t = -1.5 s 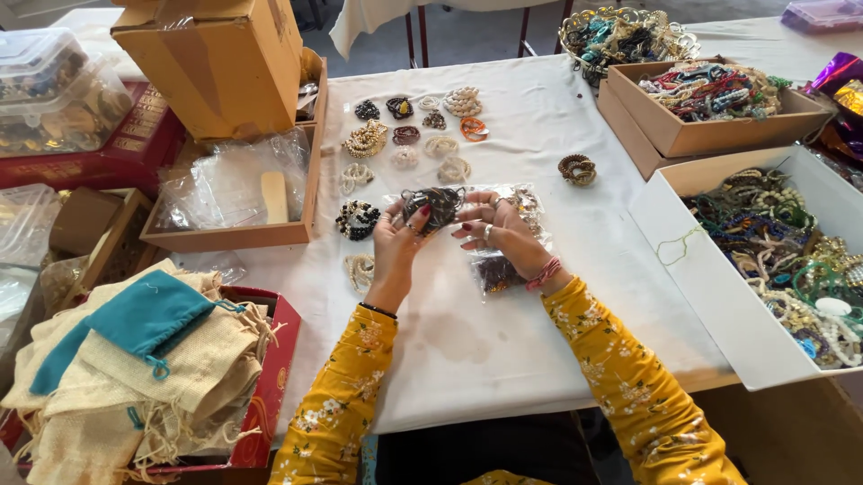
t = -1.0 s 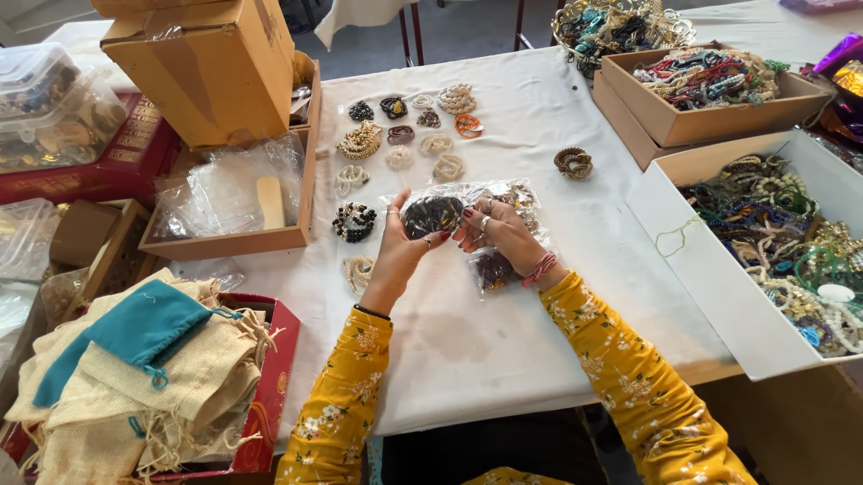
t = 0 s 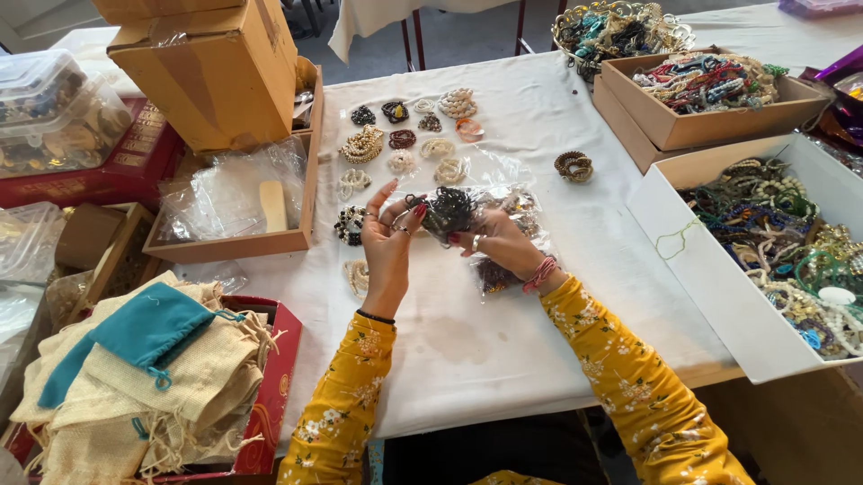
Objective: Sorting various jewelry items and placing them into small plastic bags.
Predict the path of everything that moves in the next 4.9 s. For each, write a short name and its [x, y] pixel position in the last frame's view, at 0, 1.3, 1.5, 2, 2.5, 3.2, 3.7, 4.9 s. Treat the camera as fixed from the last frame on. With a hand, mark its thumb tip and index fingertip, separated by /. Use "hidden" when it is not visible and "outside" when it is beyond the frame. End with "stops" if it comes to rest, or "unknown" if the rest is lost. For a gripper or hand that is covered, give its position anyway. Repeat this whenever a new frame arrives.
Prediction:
clear plastic bag of dark bead strands: [448, 213] [448, 219] [454, 216] [442, 215] [441, 211] [419, 208] [429, 219] [453, 222]
left hand: [420, 212]/[392, 183] [425, 225]/[424, 202] [424, 217]/[427, 196] [439, 231]/[436, 214] [432, 216]/[419, 197] [417, 221]/[368, 168] [419, 219]/[373, 176] [393, 202]/[430, 210]
right hand: [456, 240]/[449, 235] [469, 218]/[461, 207] [477, 205]/[472, 204] [472, 212]/[469, 194] [474, 212]/[473, 206] [480, 198]/[469, 195] [455, 240]/[448, 206] [473, 219]/[470, 215]

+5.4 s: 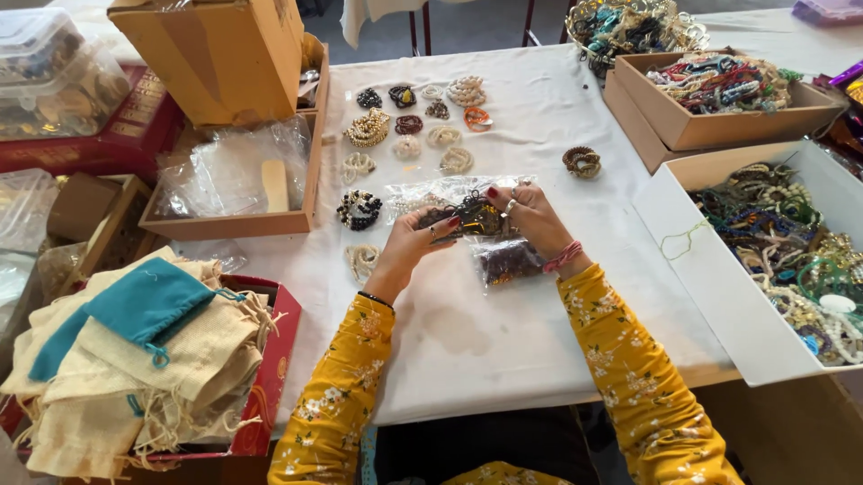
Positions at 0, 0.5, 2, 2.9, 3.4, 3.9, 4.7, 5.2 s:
clear plastic bag of dark bead strands: [462, 217] [462, 223] [467, 228] [478, 215] [464, 212] [447, 197] [423, 242] [424, 243]
left hand: [450, 223]/[453, 217] [434, 205]/[452, 206] [438, 222]/[435, 192] [450, 218]/[449, 206] [444, 223]/[443, 205] [435, 212]/[426, 182] [399, 235]/[381, 228] [396, 223]/[379, 207]
right hand: [491, 195]/[482, 210] [487, 195]/[474, 207] [501, 225]/[474, 195] [508, 186]/[499, 180] [484, 214]/[481, 197] [494, 200]/[485, 182] [514, 191]/[512, 175] [507, 193]/[507, 177]

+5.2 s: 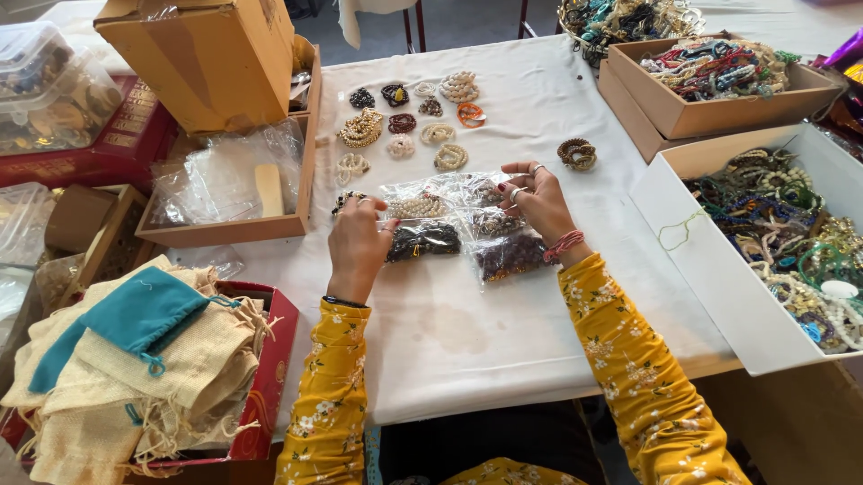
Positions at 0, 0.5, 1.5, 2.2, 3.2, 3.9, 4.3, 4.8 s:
clear plastic bag of dark bead strands: [422, 240] [426, 238] [438, 238] [432, 245] [405, 251] stops
small clear plastic bag: hidden hidden hidden hidden hidden [344, 188] [456, 205] [448, 216]
left hand: [393, 220]/[376, 205] [421, 255]/[418, 226] [424, 249]/[426, 233] [427, 232]/[411, 236] [296, 185]/[289, 166] [340, 174]/[332, 147] [475, 243]/[483, 224] [412, 196]/[404, 182]
right hand: [504, 187]/[504, 170] [505, 189]/[502, 175] [502, 192]/[498, 180] [500, 195]/[494, 183] [478, 216]/[476, 211] [474, 216]/[473, 205] [488, 194]/[476, 185] [485, 190]/[480, 192]

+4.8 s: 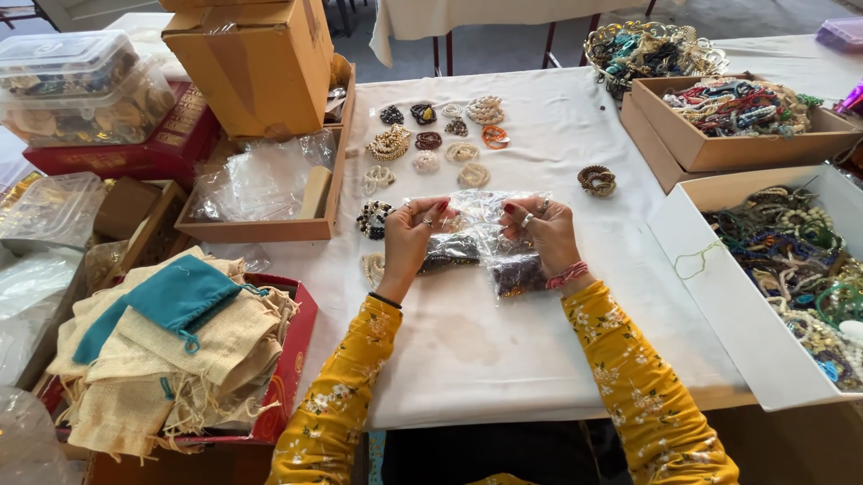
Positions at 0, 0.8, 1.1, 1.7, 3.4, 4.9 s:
small clear plastic bag: [475, 229] [471, 225] [487, 232] [481, 234] [479, 216] [458, 222]
left hand: [441, 208]/[434, 194] [436, 201]/[403, 187] [505, 251]/[481, 225] [487, 243]/[481, 240] unknown
right hand: [513, 206]/[508, 208] [508, 213]/[512, 219] [496, 225]/[505, 230] [499, 220]/[506, 223] [515, 200]/[512, 200] [488, 230]/[490, 219]

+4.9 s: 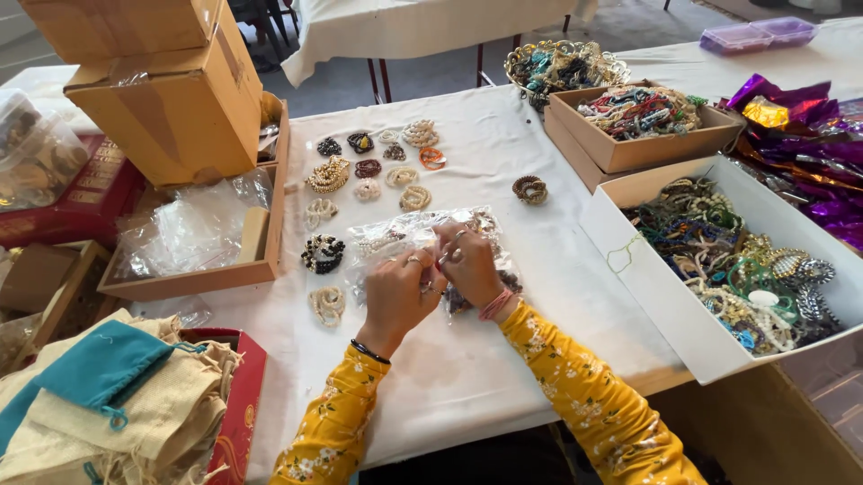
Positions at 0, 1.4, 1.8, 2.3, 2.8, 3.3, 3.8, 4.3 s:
small clear plastic bag: [405, 247] [429, 253] [426, 261] [374, 241] [276, 232] [354, 239] [392, 241] [398, 247]
black and white bead bracelet: [322, 253] [322, 253] [322, 253] [341, 232] [364, 207] [391, 175] [395, 201] [391, 245]
left hand: [435, 270]/[428, 270] [444, 286]/[453, 229] [432, 269]/[455, 229] [399, 252]/[385, 210] [326, 218]/[228, 205] [391, 236]/[312, 200] [435, 259]/[364, 208] [436, 264]/[385, 216]
right hand: [435, 251]/[436, 240] [474, 224]/[431, 226] [454, 244]/[411, 252] [468, 215]/[420, 213] [334, 260]/[327, 234] [440, 165]/[432, 150] [439, 181]/[432, 168] [423, 228]/[416, 208]

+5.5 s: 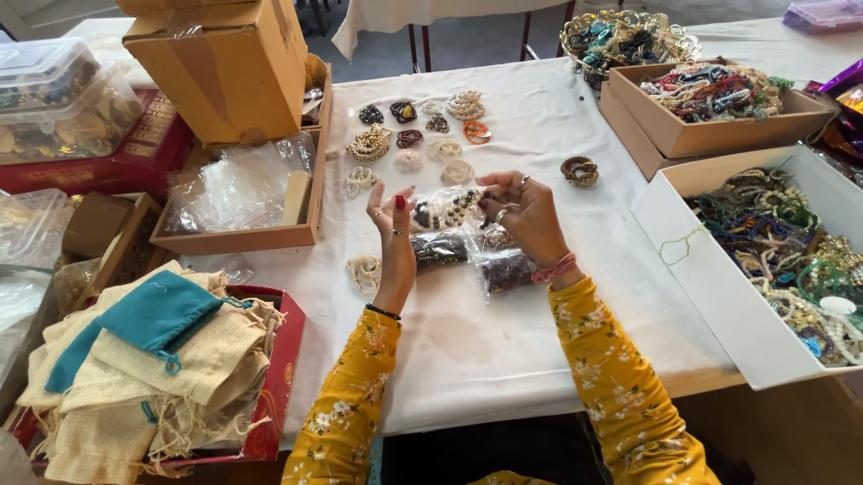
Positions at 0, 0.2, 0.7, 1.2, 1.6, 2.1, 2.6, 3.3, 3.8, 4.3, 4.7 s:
small clear plastic bag: [444, 212] [448, 213] [453, 221] [445, 230] [459, 230] [462, 225] [462, 222] [458, 220] [448, 232] [453, 224] [457, 223]
black and white bead bracelet: [448, 210] [456, 207] [445, 221] [442, 243] [462, 235] [462, 228] [465, 221] [465, 224] [448, 243] [455, 233] [457, 236]
left hand: [398, 202]/[377, 181] [416, 204]/[419, 188] [416, 197]/[427, 194] [418, 201]/[425, 195] [429, 211]/[440, 215] [432, 215]/[443, 214] [412, 204]/[429, 210] [400, 202]/[426, 207] [423, 209]/[434, 203] [424, 211]/[435, 199] [420, 216]/[437, 201]
right hand: [483, 200]/[482, 180] [491, 198]/[484, 177] [510, 178]/[486, 184] [488, 192]/[463, 199] [483, 196]/[468, 202] [487, 191]/[474, 196] [504, 179]/[483, 194] [503, 181]/[482, 197] [477, 216]/[466, 211] [503, 218]/[475, 200] [502, 214]/[481, 201]

